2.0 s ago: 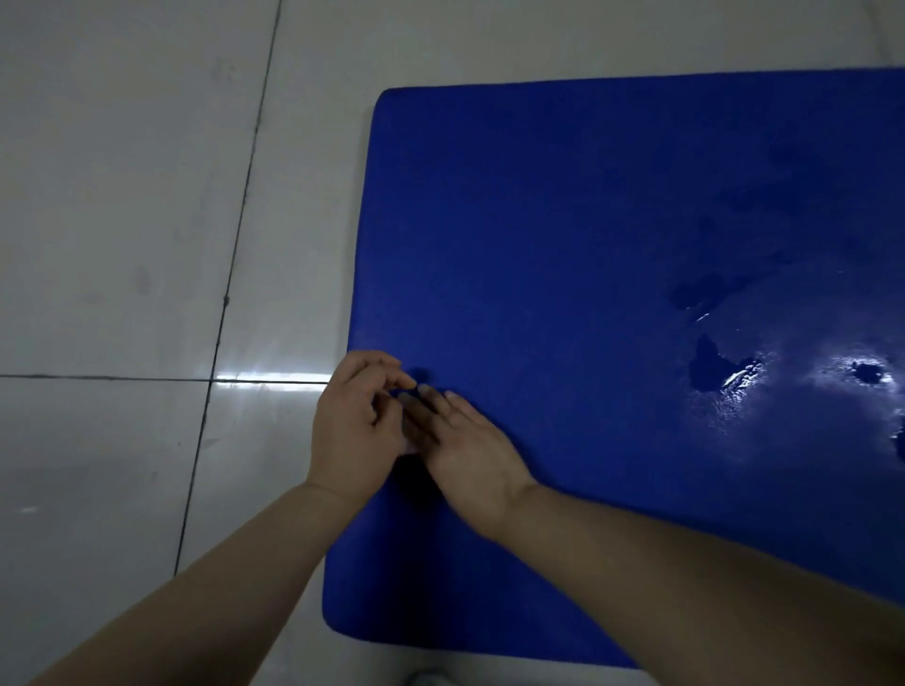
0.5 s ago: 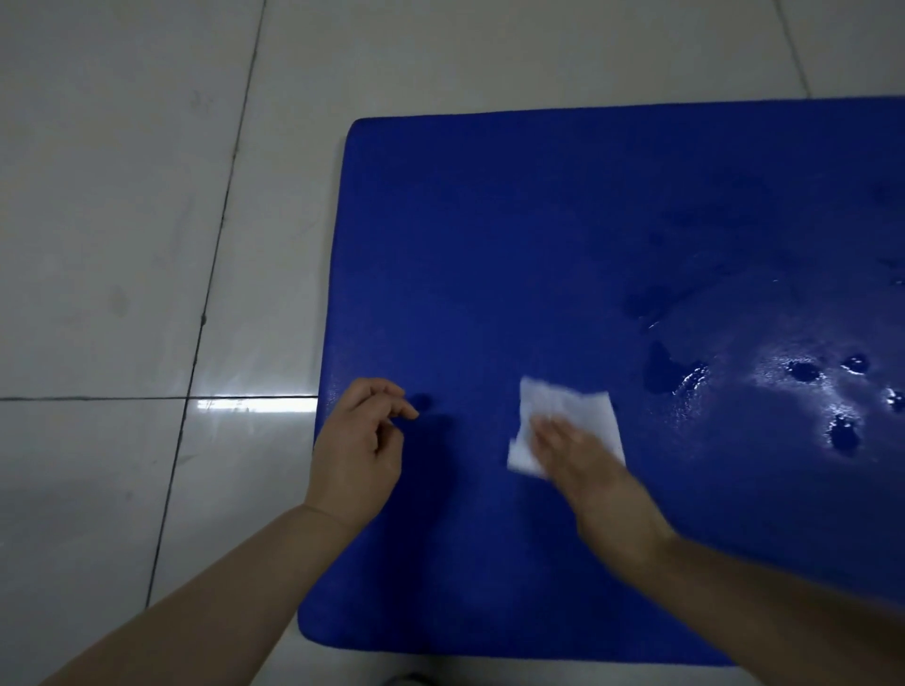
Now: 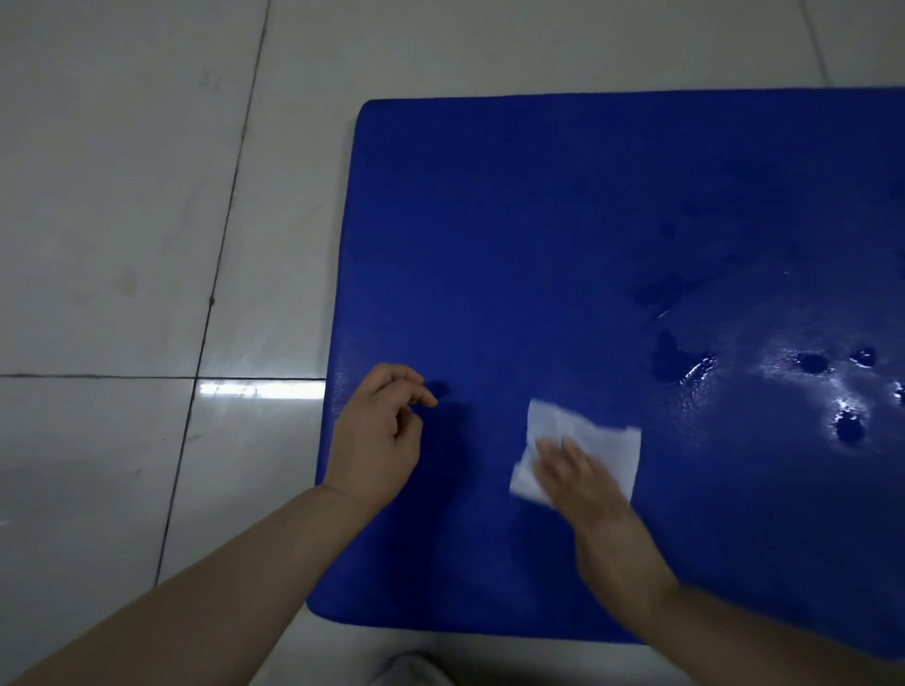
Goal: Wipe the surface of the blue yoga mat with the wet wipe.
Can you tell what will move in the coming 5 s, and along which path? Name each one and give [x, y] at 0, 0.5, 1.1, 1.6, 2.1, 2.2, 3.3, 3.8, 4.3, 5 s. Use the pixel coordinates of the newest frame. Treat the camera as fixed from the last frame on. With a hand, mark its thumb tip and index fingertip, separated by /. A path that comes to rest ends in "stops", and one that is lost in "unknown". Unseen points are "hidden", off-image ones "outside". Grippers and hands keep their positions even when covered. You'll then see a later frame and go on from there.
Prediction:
white wet wipe: [575, 454] [574, 471] [538, 419] [531, 449] [532, 448] [532, 447] [382, 506] [392, 550] [466, 554] [575, 592]
left hand: [398, 412]/[430, 405] [405, 405]/[435, 403] [397, 409]/[426, 404] [426, 383]/[453, 375] [406, 398]/[436, 384] [417, 398]/[446, 384] [341, 458]/[366, 450] [352, 444]/[378, 435] [396, 452]/[427, 444] [438, 481]/[474, 483]
right hand: [590, 515]/[541, 447] [580, 541]/[531, 461] [543, 455]/[512, 397] [547, 515]/[494, 442] [542, 515]/[492, 441] [537, 509]/[489, 442] [340, 564]/[334, 570] [409, 591]/[393, 575] [489, 595]/[442, 574] [592, 644]/[539, 582]

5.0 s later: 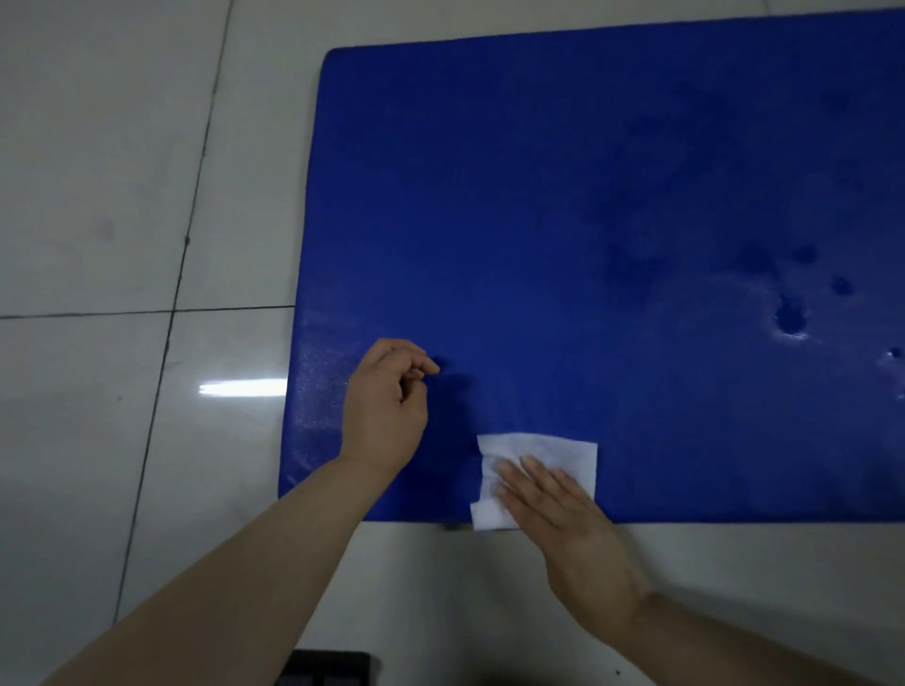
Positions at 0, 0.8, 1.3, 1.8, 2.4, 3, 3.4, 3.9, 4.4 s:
white wet wipe: [534, 481] [558, 477] [571, 356] [558, 341] [635, 182] [661, 100] [618, 79] [520, 58] [500, 51]
left hand: [400, 380]/[432, 373] [411, 410]/[445, 405] [484, 238]/[494, 203] [508, 192]/[496, 156] [505, 192]/[494, 152] [527, 132]/[513, 98] [517, 91]/[497, 58] [497, 102]/[486, 72] [495, 86]/[483, 77]
right hand: [553, 528]/[499, 471] [560, 533]/[515, 458] [566, 335]/[550, 315] [562, 351]/[544, 336] [656, 154]/[634, 146] [675, 86]/[673, 61] [628, 54]/[619, 53] [506, 77]/[491, 47] [491, 67]/[461, 40]

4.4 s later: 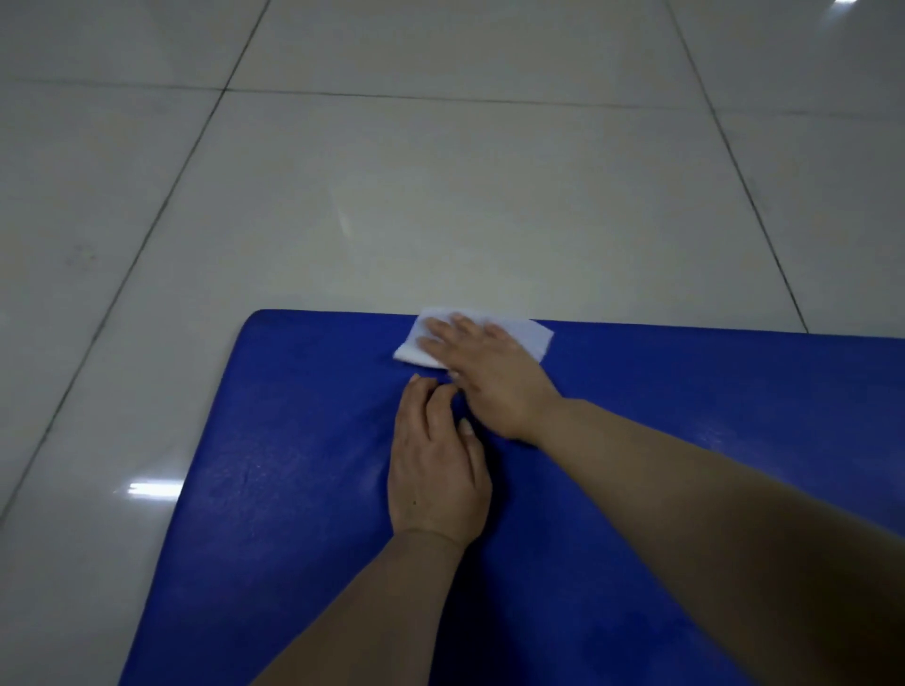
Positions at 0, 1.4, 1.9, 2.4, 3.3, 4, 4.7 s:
white wet wipe: [474, 341] [571, 375] [593, 360] [523, 333] [560, 413] [500, 401] [535, 398]
left hand: [460, 420]/[447, 387] [456, 429]/[455, 407] [421, 463]/[428, 419] [422, 453]/[424, 418] [421, 453]/[423, 420] [424, 452]/[425, 420] [404, 449]/[411, 422]
right hand: [460, 360]/[425, 321] [569, 409]/[546, 365] [578, 388]/[578, 332] [512, 355]/[497, 298] [573, 442]/[531, 397] [497, 449]/[468, 374] [579, 433]/[526, 367]

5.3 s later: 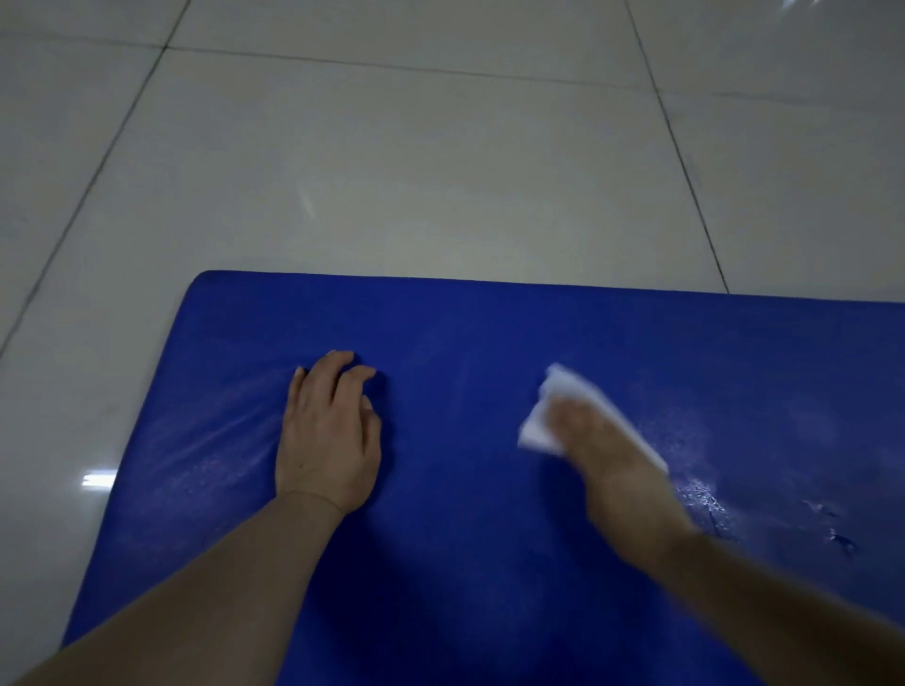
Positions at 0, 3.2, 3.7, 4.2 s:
white wet wipe: [577, 420] [499, 478] [525, 366] [502, 444]
left hand: [355, 402]/[362, 379] [363, 498]/[369, 474] stops
right hand: [586, 434]/[554, 396] [516, 524]/[481, 466] [514, 394]/[501, 377] [481, 504]/[465, 467]

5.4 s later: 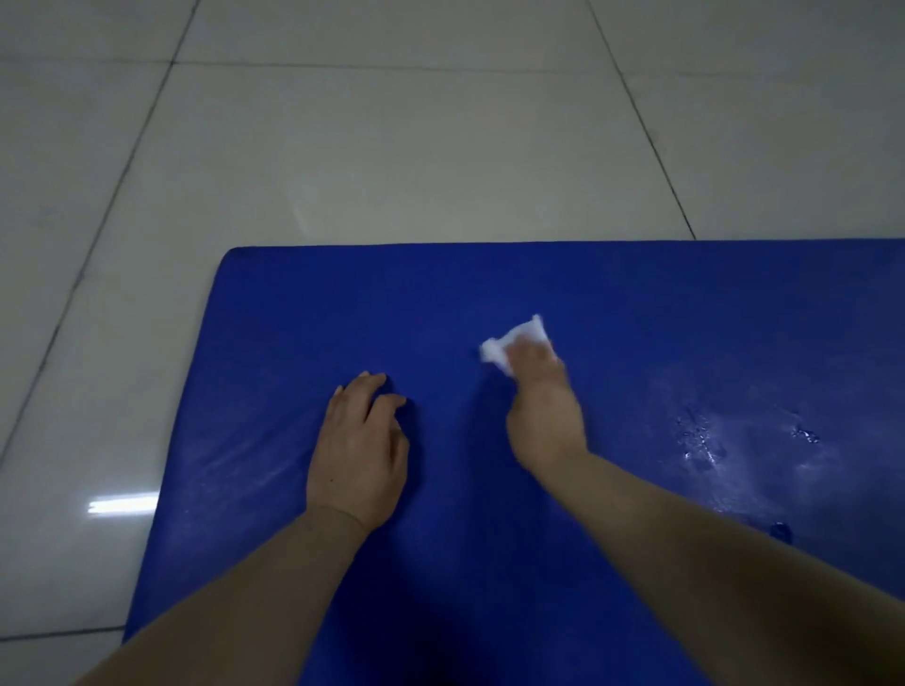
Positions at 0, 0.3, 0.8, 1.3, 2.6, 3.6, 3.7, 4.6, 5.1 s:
white wet wipe: [518, 347] [492, 364] [560, 361] [494, 445] [534, 484] [577, 445] [562, 405] [461, 466] [504, 460]
left hand: [385, 424]/[390, 408] [388, 420]/[391, 408] [383, 434]/[389, 409] [384, 483]/[392, 449] [379, 483]/[387, 453] [380, 569]/[399, 528] stops
right hand: [518, 382]/[494, 329] [515, 404]/[484, 354] [581, 402]/[568, 333] [495, 501]/[483, 413] [498, 518]/[468, 500] [603, 491]/[590, 432] [566, 461]/[546, 403] [483, 507]/[446, 457] [510, 527]/[480, 456]

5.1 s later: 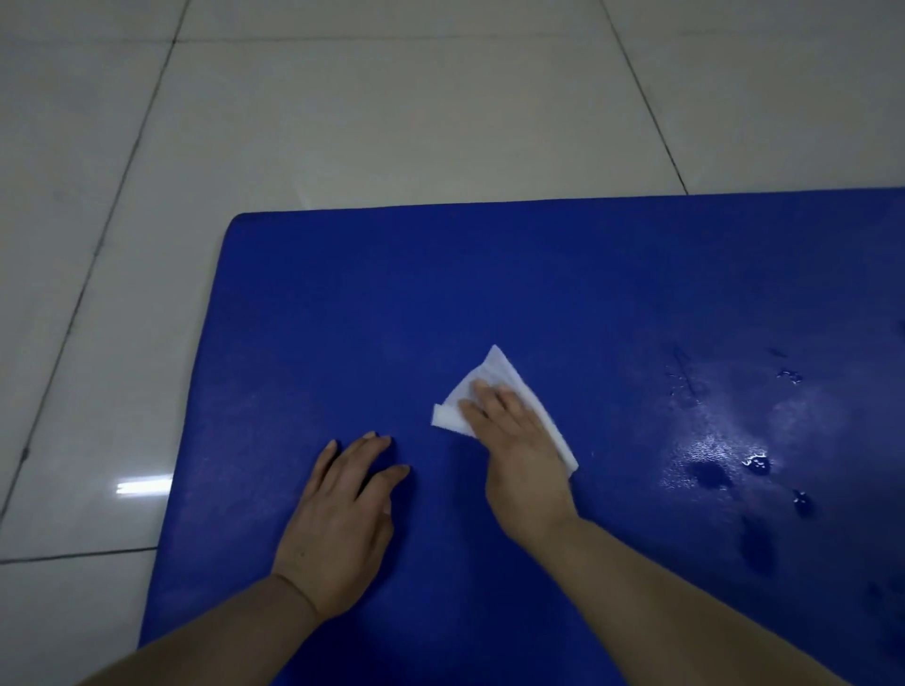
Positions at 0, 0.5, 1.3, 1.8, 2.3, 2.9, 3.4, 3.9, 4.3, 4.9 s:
white wet wipe: [498, 403] [472, 443] [567, 381] [536, 404] [489, 545] [517, 467] [544, 446] [522, 383] [572, 433] [539, 534]
left hand: [380, 498]/[399, 464] [377, 500]/[399, 463] [369, 509]/[391, 467] [363, 510]/[385, 474] [366, 506]/[385, 474] [365, 505]/[387, 469] [365, 506]/[385, 473] stops
right hand: [504, 463]/[475, 399] [482, 498]/[457, 443] [562, 465]/[544, 400] [512, 460]/[494, 395] [493, 610]/[448, 530] [547, 514]/[504, 466] [548, 497]/[545, 442] [537, 434]/[518, 395] [636, 507]/[594, 440] [527, 566]/[527, 507]

